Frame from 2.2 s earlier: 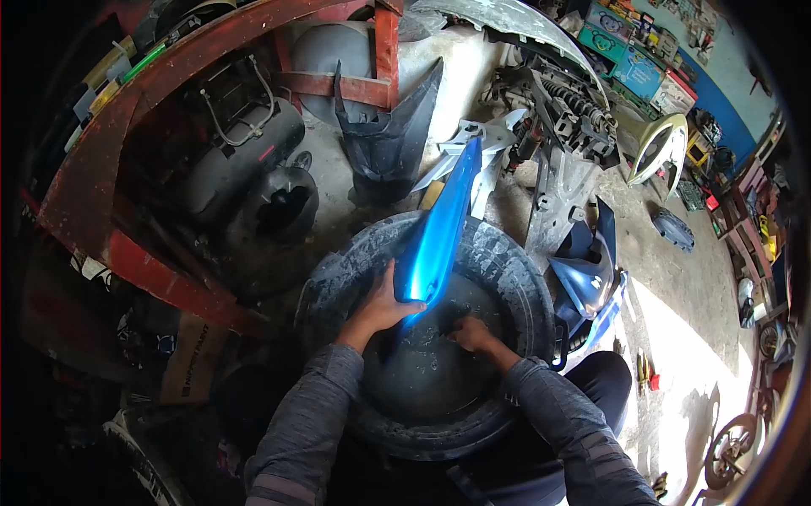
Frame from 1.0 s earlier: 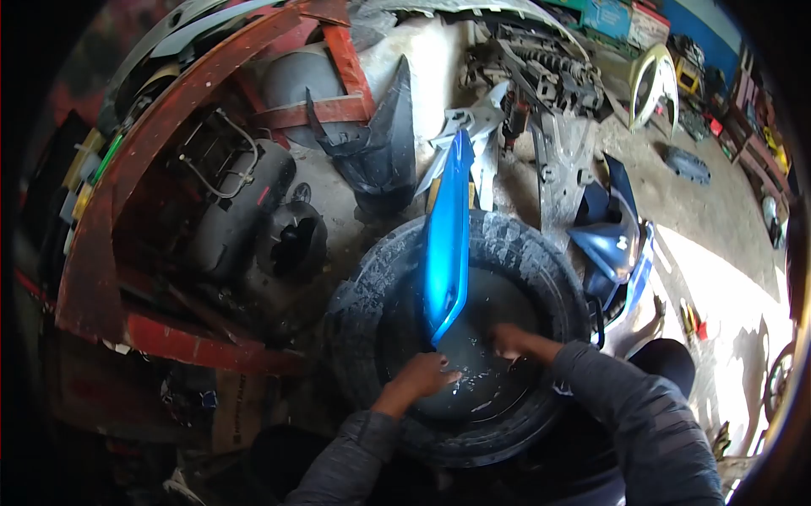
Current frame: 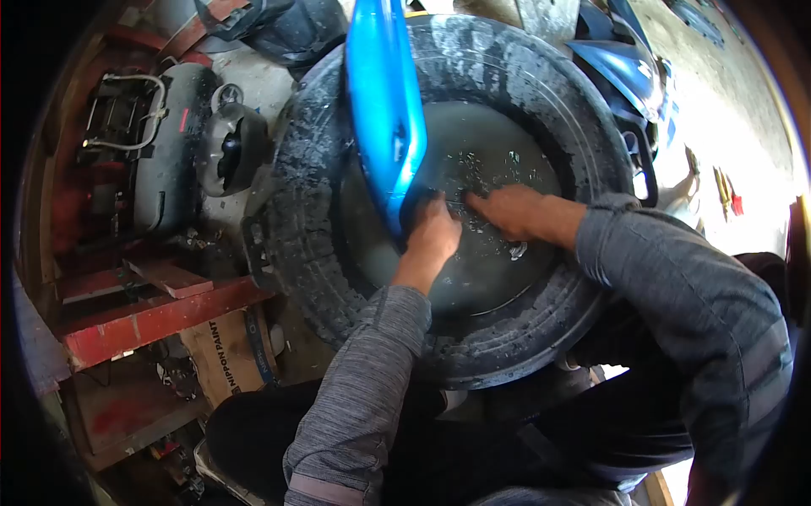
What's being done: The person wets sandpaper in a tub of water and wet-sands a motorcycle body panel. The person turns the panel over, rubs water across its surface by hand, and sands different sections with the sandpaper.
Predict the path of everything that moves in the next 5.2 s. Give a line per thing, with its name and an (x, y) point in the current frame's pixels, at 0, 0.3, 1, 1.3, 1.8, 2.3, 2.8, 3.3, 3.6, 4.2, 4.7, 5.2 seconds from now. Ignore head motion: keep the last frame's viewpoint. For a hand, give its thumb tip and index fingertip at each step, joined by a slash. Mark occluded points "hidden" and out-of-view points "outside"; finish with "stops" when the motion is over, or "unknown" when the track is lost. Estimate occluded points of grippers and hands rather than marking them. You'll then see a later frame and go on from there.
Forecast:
blue motorcycle body panel: (385, 99) (385, 99) (385, 99) (385, 99) (385, 99) (385, 99) (385, 99) (393, 75) (405, 89) (388, 88) (394, 100) (395, 99)
grey sandpaper with yellowish backing: hidden hidden (497, 189) (491, 179) (477, 168) (485, 172) (499, 166) (486, 155) (478, 148) (457, 132) (416, 66) (400, 84)
dark grey sandpaper piece: (449, 206) (446, 193) (449, 205) (462, 201) (441, 216) (435, 206) (444, 226) hidden hidden hidden hidden hidden
left hand: (456, 211)/(435, 188) (449, 199)/(437, 176) (458, 211)/(445, 187) (466, 188)/(463, 165) (454, 195)/(438, 186) (451, 200)/(434, 177) (435, 221)/(448, 213) (409, 197)/(360, 175) (422, 218)/(363, 183) (370, 187)/(320, 158) (354, 203)/(310, 165) (356, 194)/(306, 152)
right hand: (505, 232)/(473, 194) (512, 220)/(478, 192) (520, 201)/(511, 196) (490, 187)/(483, 183) (493, 148)/(471, 140) (494, 156)/(478, 139) (508, 173)/(506, 169) (500, 167)/(504, 163) (494, 169)/(495, 152) (460, 134)/(453, 106) (418, 52)/(400, 45) (422, 75)/(376, 61)

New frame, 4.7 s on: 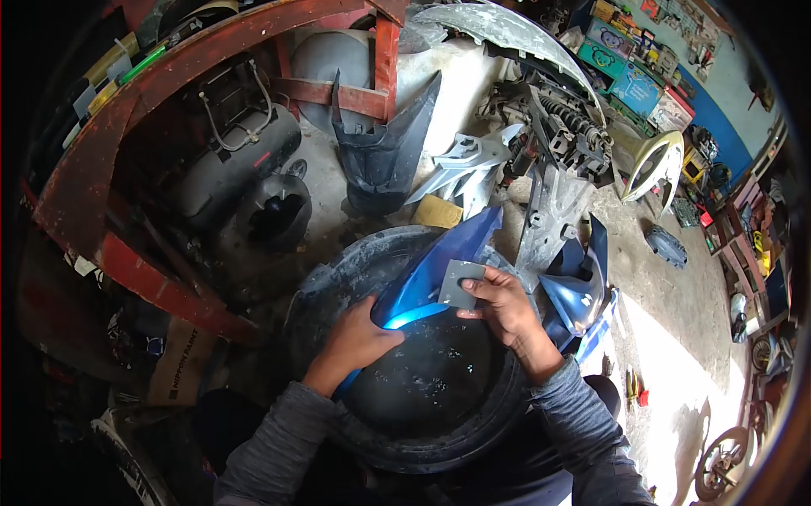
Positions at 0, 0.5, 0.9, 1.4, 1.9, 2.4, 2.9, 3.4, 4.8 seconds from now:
grey sandpaper with yellowish backing: (461, 285) (451, 290) (433, 280) (473, 254) (472, 265) (472, 270) (433, 299) (454, 278) (435, 290)
right hand: (467, 280)/(459, 269) (461, 290)/(449, 275) (455, 306)/(435, 283) (491, 251)/(478, 245) (474, 265)/(472, 250) (471, 265)/(474, 243) (447, 311)/(438, 295) (465, 299)/(449, 274) (446, 294)/(436, 283)

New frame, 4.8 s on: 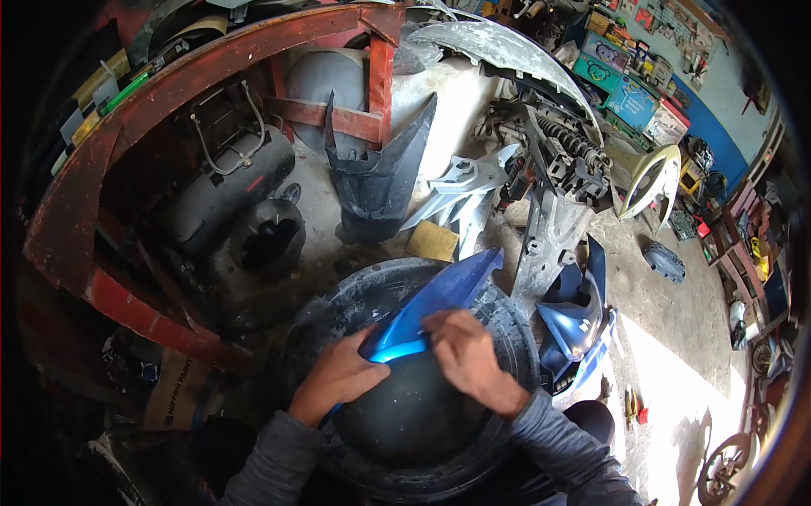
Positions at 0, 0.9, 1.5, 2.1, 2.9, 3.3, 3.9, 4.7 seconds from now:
grey sandpaper with yellowish backing: (431, 331) (442, 331) (438, 330) (433, 330) (428, 331) (449, 321) hidden hidden

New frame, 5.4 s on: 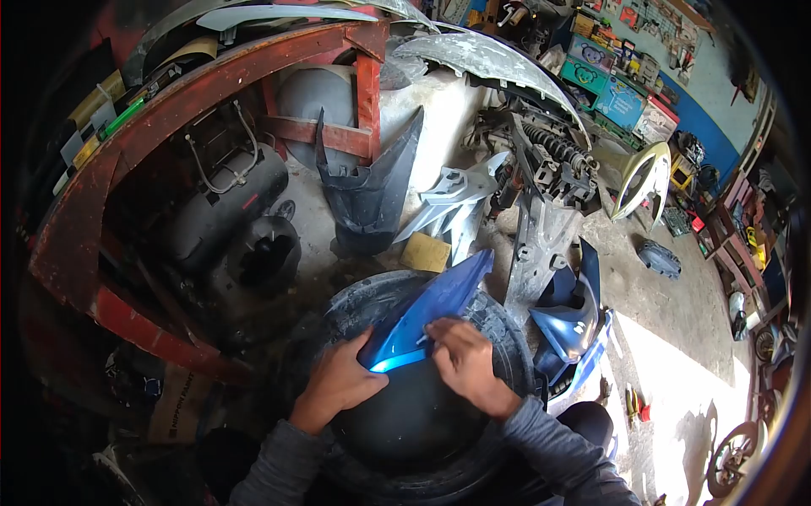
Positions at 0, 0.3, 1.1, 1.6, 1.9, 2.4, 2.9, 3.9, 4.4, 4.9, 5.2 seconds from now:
grey sandpaper with yellowish backing: (432, 333) hidden hidden (435, 331) (432, 326) (426, 319) (420, 312) (431, 307) (429, 316) hidden hidden
left hand: (378, 373)/(367, 325) (378, 371)/(366, 322) (385, 372)/(368, 319) (388, 373)/(369, 320) (392, 373)/(373, 322) (387, 373)/(370, 319) (389, 375)/(371, 320) (391, 376)/(374, 317) (392, 375)/(375, 310) stops
right hand: (439, 345)/(428, 336) (442, 340)/(432, 329) (433, 346)/(423, 334) (440, 342)/(431, 331) (429, 344)/(418, 329) (430, 335)/(419, 318) (425, 337)/(414, 317) (437, 329)/(426, 308) (437, 338)/(424, 319) (435, 350)/(419, 329) (441, 340)/(429, 318)

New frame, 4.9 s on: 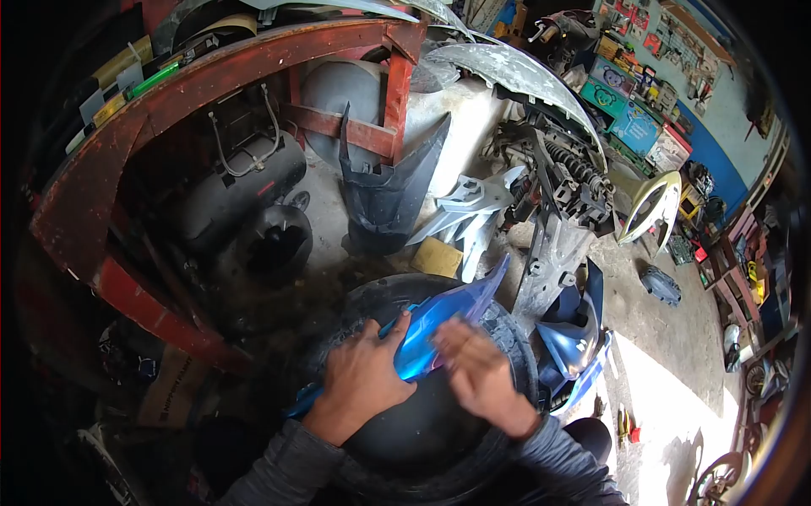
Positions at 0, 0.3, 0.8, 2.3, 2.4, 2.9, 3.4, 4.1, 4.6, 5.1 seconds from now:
blue motorcycle body panel: (435, 324) (438, 323) (439, 320) (442, 322) (440, 325) (444, 325) stops
grey sandpaper with yellowish backing: hidden hidden hidden (448, 330) (463, 308) (470, 305) (465, 309) (436, 336) hidden hidden
right hand: (455, 354)/(442, 333) (460, 346)/(451, 323) (454, 351)/(441, 333) (451, 358)/(435, 340) (468, 329)/(456, 309) (472, 325)/(463, 304) (464, 332)/(454, 314) (441, 361)/(428, 351) (443, 360)/(435, 351) (447, 347)/(440, 335)

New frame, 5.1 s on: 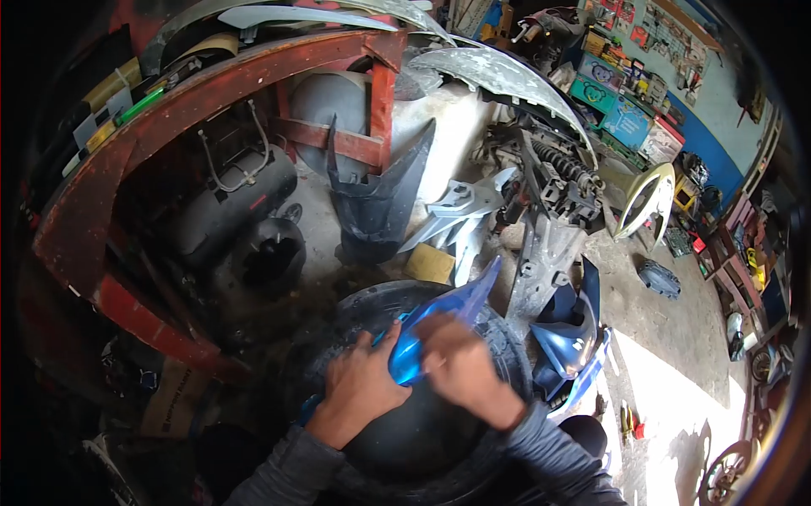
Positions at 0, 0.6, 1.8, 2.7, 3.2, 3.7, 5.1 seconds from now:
grey sandpaper with yellowish backing: hidden (428, 337) (449, 318) (424, 319) (433, 313) (444, 351) (410, 348)
left hand: (403, 381)/(393, 318) (402, 382)/(392, 323) (395, 378)/(381, 327) (401, 378)/(388, 331) (408, 375)/(392, 323) (399, 355)/(388, 342) (405, 360)/(410, 358)
right hand: (432, 352)/(425, 340) (427, 373)/(413, 350) (447, 338)/(441, 316) (432, 344)/(422, 322) (438, 335)/(429, 318) (459, 358)/(450, 354) (427, 365)/(412, 346)

